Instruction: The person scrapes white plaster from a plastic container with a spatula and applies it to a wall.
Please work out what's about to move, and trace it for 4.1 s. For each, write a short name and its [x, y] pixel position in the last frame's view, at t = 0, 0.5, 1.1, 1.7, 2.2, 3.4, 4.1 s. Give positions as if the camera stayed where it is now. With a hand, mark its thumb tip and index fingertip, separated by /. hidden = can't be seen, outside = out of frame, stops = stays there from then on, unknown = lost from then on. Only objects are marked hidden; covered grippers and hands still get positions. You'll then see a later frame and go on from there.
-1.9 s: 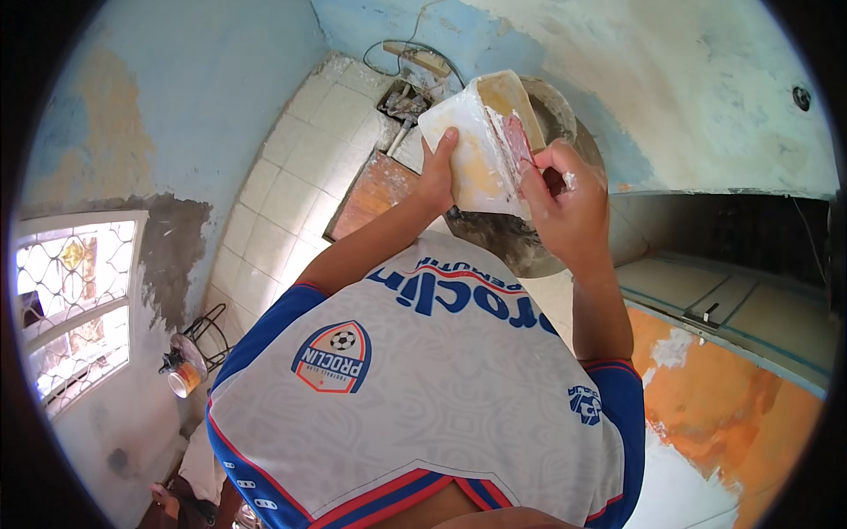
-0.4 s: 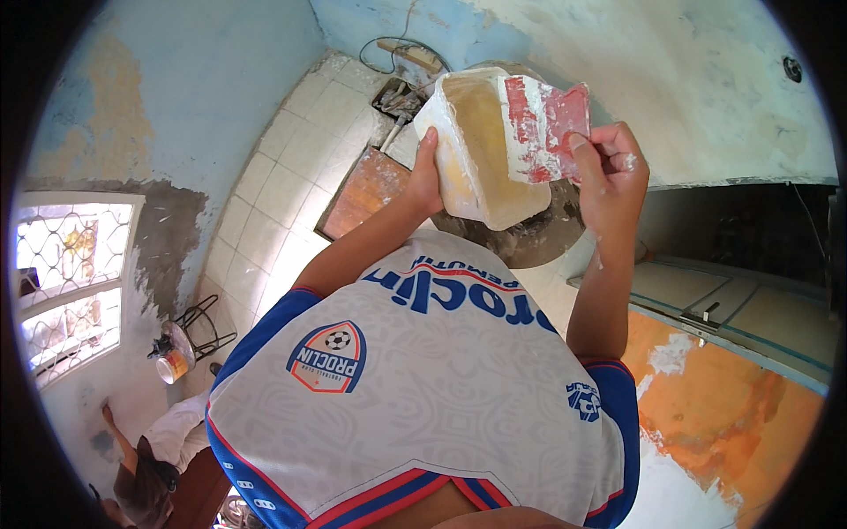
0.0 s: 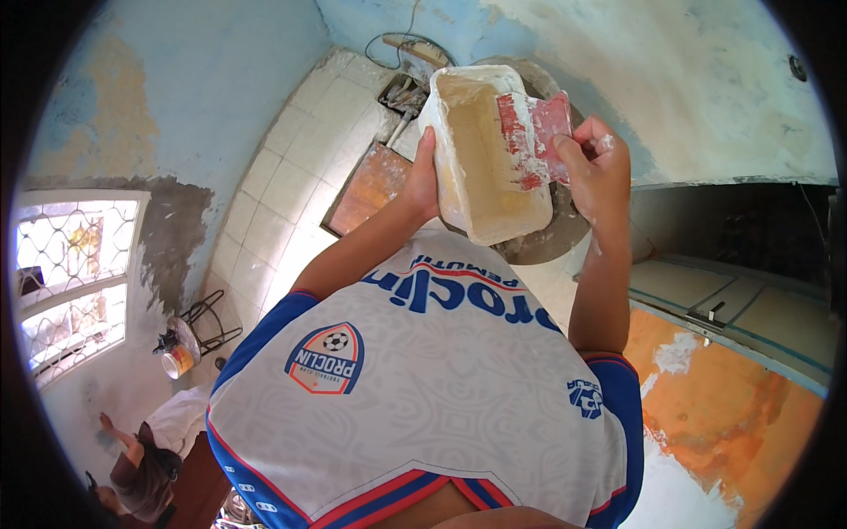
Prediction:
white rectangular plastic container: [487, 153] hidden hidden [475, 142] [481, 127] [480, 126] [462, 128]
red plaster-covered spatula: [535, 140] [549, 153] [562, 164] [577, 156] [625, 98] [548, 162] [561, 139]
right hand: [556, 137]/[566, 147] [574, 153]/[589, 166] [591, 169]/[606, 180] [611, 166]/[626, 178] [664, 135]/[672, 139] [595, 186]/[599, 175] [585, 152]/[580, 135]

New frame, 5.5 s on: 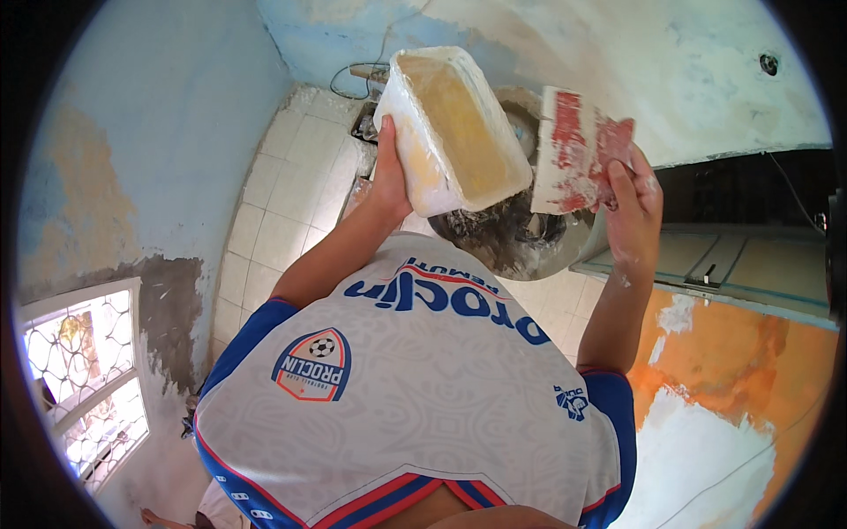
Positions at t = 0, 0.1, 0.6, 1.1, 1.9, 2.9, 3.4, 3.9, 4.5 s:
white rectangular plastic container: [453, 132] [447, 128] [445, 125] [453, 126] [432, 127] [422, 143] [416, 145] [407, 141] [431, 141]
red plaster-covered spatula: [580, 153] [550, 152] [522, 192] [544, 219] [573, 199] [539, 186] [531, 190] [530, 200] [523, 209]
left hand: [386, 118]/[435, 111] [389, 114]/[440, 110] [381, 112]/[432, 104] [385, 112]/[429, 103] [358, 122]/[404, 98] [353, 134]/[401, 113] [344, 140]/[389, 120] [334, 141]/[374, 110] [369, 142]/[400, 116]
right hand: [612, 161]/[612, 132] [588, 153]/[584, 125] [553, 176]/[557, 151] [572, 204]/[569, 180] [610, 183]/[609, 143] [565, 164]/[549, 136] [552, 170]/[544, 162] [550, 165]/[531, 145] [540, 184]/[521, 169]

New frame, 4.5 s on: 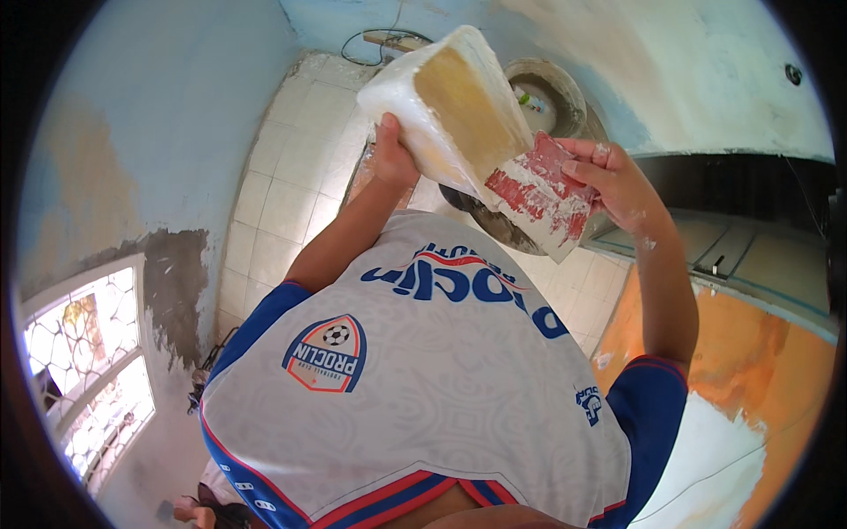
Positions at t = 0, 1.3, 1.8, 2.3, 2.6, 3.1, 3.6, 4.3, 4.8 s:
white rectangular plastic container: [447, 116] [470, 170] [461, 154] [466, 138] [464, 140] [456, 120] [446, 123] [446, 132] [455, 123]
red plaster-covered spatula: [543, 194] [534, 177] [559, 163] [526, 178] [530, 168] [500, 151] [519, 160] stops
left hand: [380, 117]/[414, 89] [434, 148]/[439, 128] [411, 133]/[437, 126] [411, 122]/[448, 119] [409, 120]/[446, 116] [416, 113]/[430, 107] [408, 113]/[403, 105] [387, 121]/[429, 106] [397, 112]/[439, 97]
right hand: [563, 171]/[543, 152] [565, 155]/[543, 137] [588, 173]/[595, 145] [545, 185]/[547, 157] [553, 172]/[558, 147] [515, 170]/[513, 150] [557, 168]/[557, 148] [549, 162]/[548, 140] [570, 152]/[565, 129]

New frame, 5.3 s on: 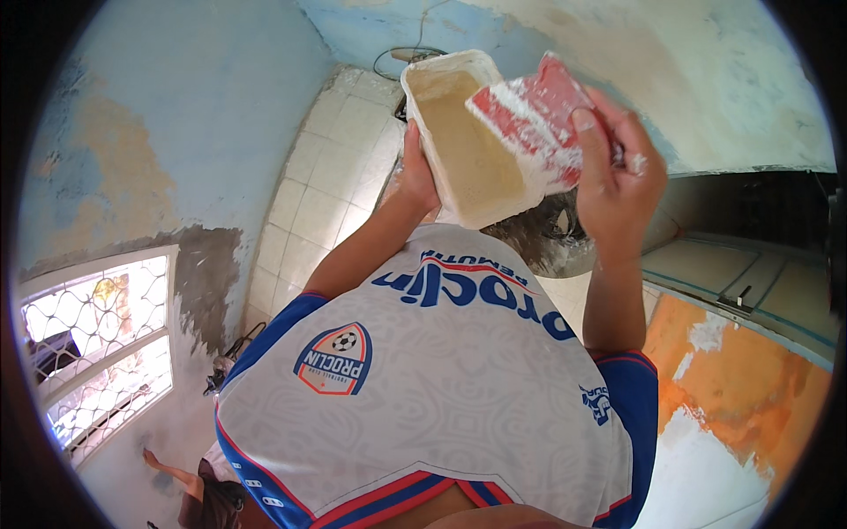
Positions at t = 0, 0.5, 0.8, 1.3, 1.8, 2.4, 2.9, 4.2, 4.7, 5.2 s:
white rectangular plastic container: [468, 139] hidden hidden hidden hidden [493, 137] [492, 134] [479, 127] [479, 130] [472, 129]
red plaster-covered spatula: [535, 123] [540, 77] [543, 78] [539, 103] [531, 117] [520, 158] [601, 75] [570, 144] [551, 107] [513, 131]
right hand: [581, 116]/[581, 94] [565, 37]/[558, 26] [563, 41]/[553, 28] [557, 64]/[544, 51] [543, 79]/[529, 68] [528, 110]/[514, 101] [622, 44]/[610, 30] [582, 120]/[559, 106] [568, 87]/[552, 67] [530, 119]/[510, 102]

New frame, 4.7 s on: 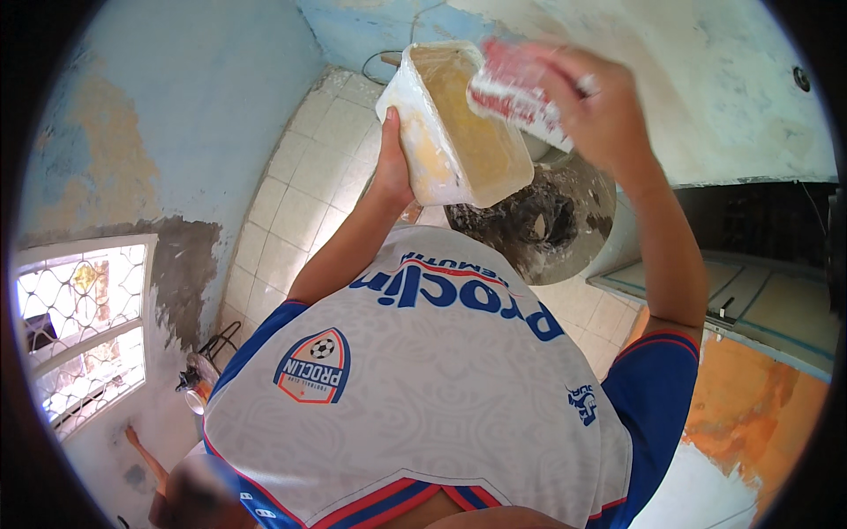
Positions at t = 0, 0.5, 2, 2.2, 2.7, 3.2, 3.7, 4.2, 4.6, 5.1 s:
white rectangular plastic container: [454, 126] [447, 125] [324, 50] [305, 46] [289, 27] [286, 24] [280, 23] [276, 29] [285, 20] outside
red plaster-covered spatula: [523, 95] [482, 119] [288, 32] [266, 29] [250, 20] [264, 29] [249, 20] [251, 16] [255, 10] outside
left hand: [389, 109]/[436, 102] [385, 111]/[434, 102] [301, 32]/[336, 28] [281, 21]/[317, 22] [267, 6]/[300, 3] [268, 8]/[300, 7] [263, 7]/[291, 6] [263, 9]/[291, 10] [268, 5]/[298, 4] outside
right hand: [540, 75]/[525, 57] [500, 108]/[480, 89] [315, 41]/[299, 34] [288, 31]/[273, 28] [263, 15]/[254, 18] [267, 24]/[266, 28] [254, 16]/[252, 17] [254, 12]/[253, 15] [261, 3]/[261, 7] outside

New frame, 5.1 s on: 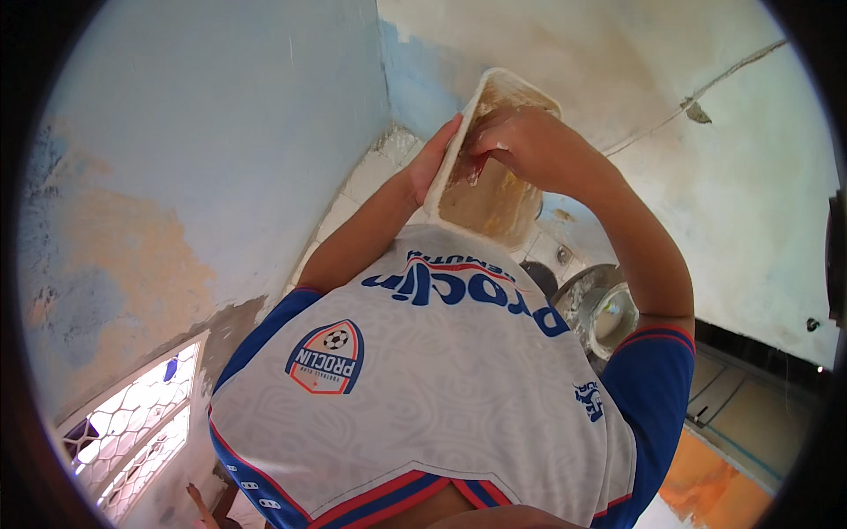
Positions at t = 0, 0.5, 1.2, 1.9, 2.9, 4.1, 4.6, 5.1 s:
white rectangular plastic container: [494, 157] [501, 131] [432, 85] [411, 69] [414, 74] [418, 87] [413, 99] [431, 93]
red plaster-covered spatula: [471, 159] [482, 130] [413, 86] [391, 63] [392, 72] [394, 74] [396, 83] [402, 77]
left hand: [443, 114]/[490, 127] [466, 91]/[499, 110] [404, 44]/[449, 62] [387, 33]/[428, 49] [393, 35]/[430, 51] [398, 44]/[434, 63] [401, 54]/[434, 74] [408, 47]/[446, 67]
right hand: [498, 153]/[484, 158] [507, 117]/[488, 125] [437, 77]/[421, 84] [403, 58]/[399, 59] [409, 62]/[406, 67] [408, 65]/[402, 71] [411, 70]/[407, 75] [417, 72]/[415, 73]

